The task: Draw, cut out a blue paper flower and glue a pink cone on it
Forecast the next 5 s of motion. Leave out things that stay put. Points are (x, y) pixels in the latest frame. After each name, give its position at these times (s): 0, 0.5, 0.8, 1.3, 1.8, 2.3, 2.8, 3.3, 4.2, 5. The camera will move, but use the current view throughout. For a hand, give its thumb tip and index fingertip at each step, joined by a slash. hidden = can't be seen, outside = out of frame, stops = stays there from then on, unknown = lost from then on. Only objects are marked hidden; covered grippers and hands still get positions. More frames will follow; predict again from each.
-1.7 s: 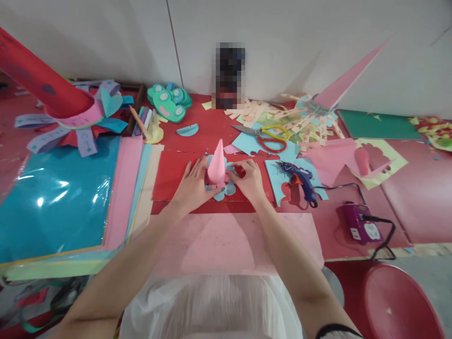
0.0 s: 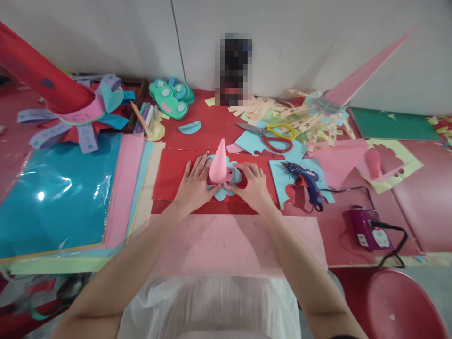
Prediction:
pink paper cone: (218, 166) (218, 165) (219, 165) (219, 164) (219, 162) (225, 167) (232, 168) (227, 168) (224, 160) (224, 159)
blue glue gun: (307, 182) (307, 182) (307, 182) (307, 182) (307, 182) (307, 182) (307, 182) (307, 182) (327, 174) (271, 182)
left hand: (221, 184)/(213, 159) (223, 185)/(212, 159) (222, 185)/(213, 158) (222, 186)/(212, 159) (214, 174)/(209, 151) (228, 139)/(221, 145) (229, 132)/(234, 122) (231, 147)/(235, 132) (210, 192)/(214, 181) (219, 190)/(221, 182)
right hand: (227, 182)/(233, 166) (235, 171)/(237, 163) (235, 171)/(235, 164) (232, 172)/(235, 164) (239, 173)/(239, 166) (313, 186)/(302, 184) (336, 199)/(325, 195) (325, 196)/(322, 195) (325, 188)/(325, 182) (260, 191)/(278, 182)

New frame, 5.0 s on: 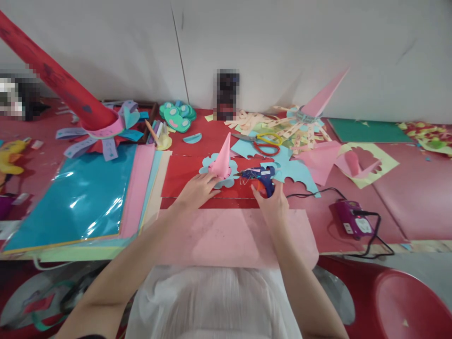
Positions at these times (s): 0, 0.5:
left hand: (218, 188)/(220, 181) (207, 186)/(221, 182)

